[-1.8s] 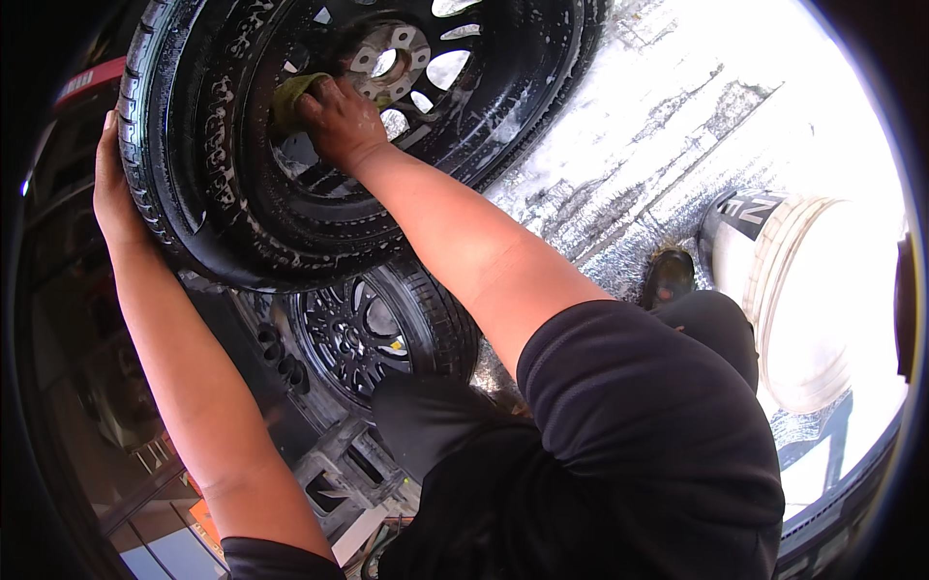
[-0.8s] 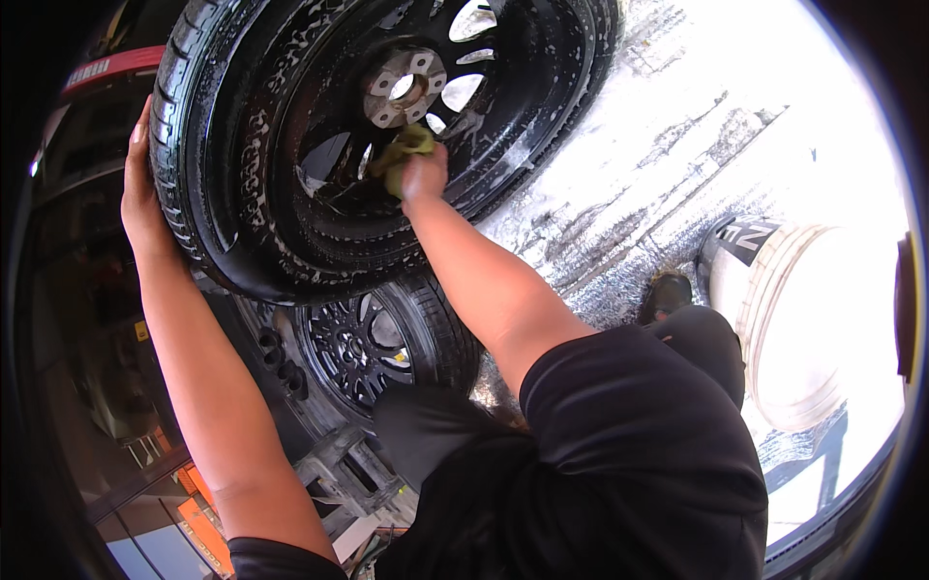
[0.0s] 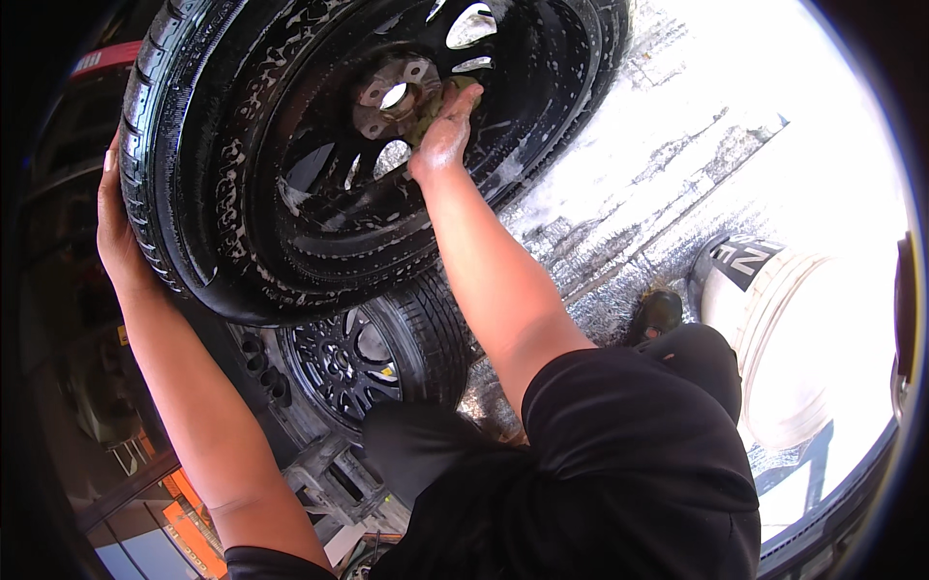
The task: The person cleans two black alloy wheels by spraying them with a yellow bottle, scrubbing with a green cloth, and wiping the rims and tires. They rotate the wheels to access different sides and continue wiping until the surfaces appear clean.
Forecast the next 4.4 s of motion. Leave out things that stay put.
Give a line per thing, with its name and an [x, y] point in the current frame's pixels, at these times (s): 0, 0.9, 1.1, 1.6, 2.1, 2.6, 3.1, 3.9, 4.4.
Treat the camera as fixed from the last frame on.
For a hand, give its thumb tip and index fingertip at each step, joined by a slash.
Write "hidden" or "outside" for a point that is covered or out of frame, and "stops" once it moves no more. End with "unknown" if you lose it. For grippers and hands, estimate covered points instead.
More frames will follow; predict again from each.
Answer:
black alloy wheel with tire: [363, 128] [373, 124] [371, 115] [378, 111] [382, 108] [371, 122] [373, 123] [396, 97] [363, 139]
green cloth: [443, 109] [410, 46] [432, 37] [437, 102] [420, 119] [417, 125] [393, 168] [497, 143] [802, 396]
left hand: [106, 158]/[130, 123] [108, 147]/[132, 109] [115, 139]/[140, 102] [118, 131]/[144, 98] [125, 122]/[150, 85] [118, 151]/[145, 112] [127, 159]/[149, 125] [174, 90]/[169, 71] [178, 98]/[157, 85]
right hand: [475, 87]/[444, 79] [381, 46]/[387, 16] [408, 50]/[431, 27] [424, 104]/[428, 80] [404, 129]/[411, 121] [436, 151]/[424, 137] [423, 142]/[421, 116] [499, 116]/[474, 102] [843, 364]/[868, 318]

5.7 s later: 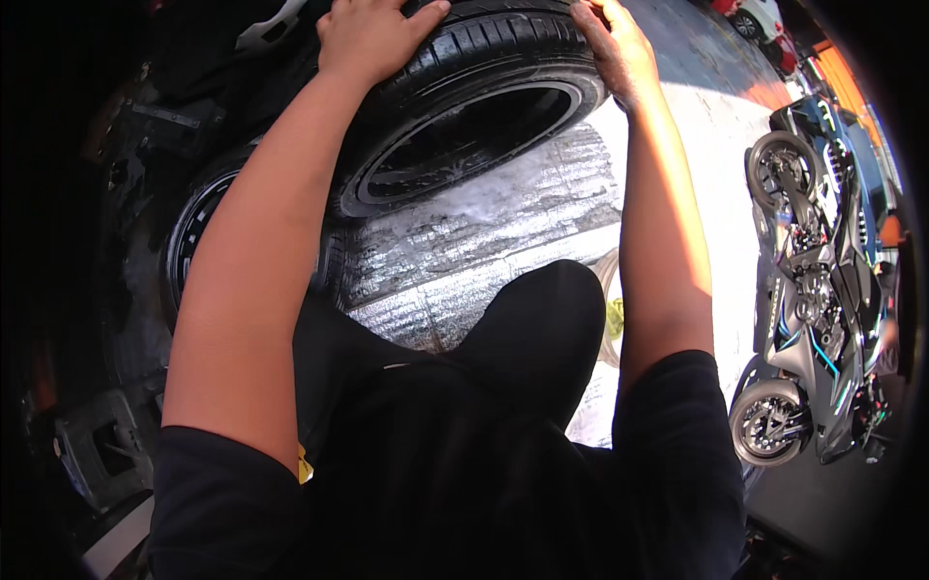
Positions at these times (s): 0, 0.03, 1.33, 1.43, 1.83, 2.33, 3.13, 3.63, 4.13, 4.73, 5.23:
black alloy wheel with tire: [457, 104] [473, 103] [508, 77] [498, 78] [485, 80] [488, 72] [461, 55] [451, 74] [470, 90] [460, 75] [470, 49]
green cloth: [615, 316] [615, 316] hidden hidden [699, 231] [546, 8] [583, 47] [431, 209] [433, 90] [364, 149] [587, 12]
left hand: [471, 9]/outside [466, 10]/outside outside outside outside outside outside outside [445, 4]/outside [429, 1]/outside [457, 2]/outside
right hand: [583, 16]/[590, 2] [598, 41]/[606, 25] [586, 320]/[588, 321] [603, 306]/[605, 305] [721, 219]/[709, 208] [533, 19]/outside [563, 45]/[573, 47] [431, 194]/[416, 196] [402, 90]/[405, 82] [322, 171]/[353, 128] [560, 9]/[575, 8]

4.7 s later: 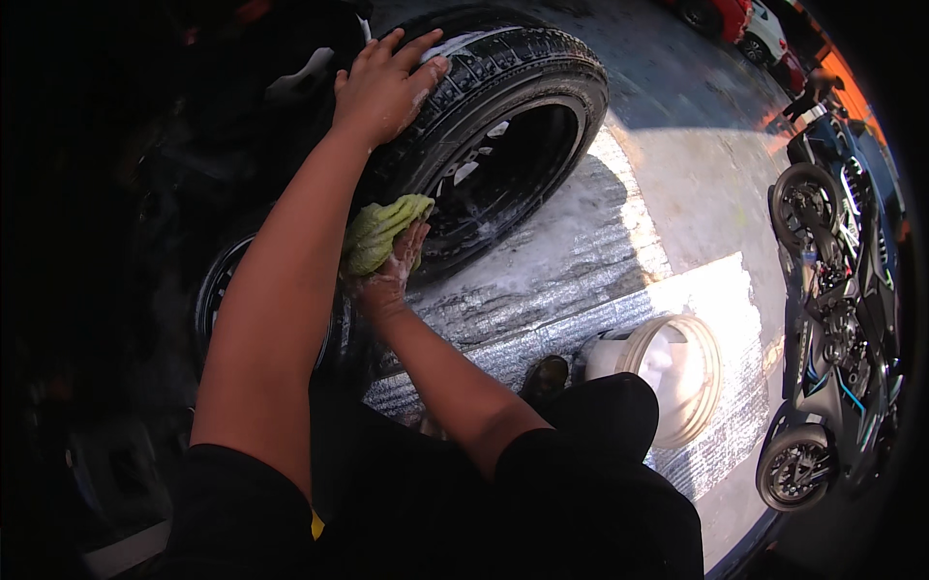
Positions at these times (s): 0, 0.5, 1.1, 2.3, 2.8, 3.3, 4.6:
black alloy wheel with tire: [476, 152] [485, 125] [504, 147] [489, 161] [543, 121] [533, 136] [384, 252]
green cloth: [382, 232] [598, 70] [443, 293] [678, 391] stops
left hand: [439, 70]/[430, 34] [468, 72]/[455, 30] [477, 102]/[458, 40] [486, 140]/[478, 57] [535, 208]/[555, 115] [486, 181]/[522, 105] [284, 289]/[290, 307]
right hand: [339, 253]/[369, 209] [568, 66]/[583, 62] [444, 274]/[426, 269] [691, 333]/[705, 323] [479, 7]/outside [536, 16]/[564, 40] [368, 360]/[365, 308]

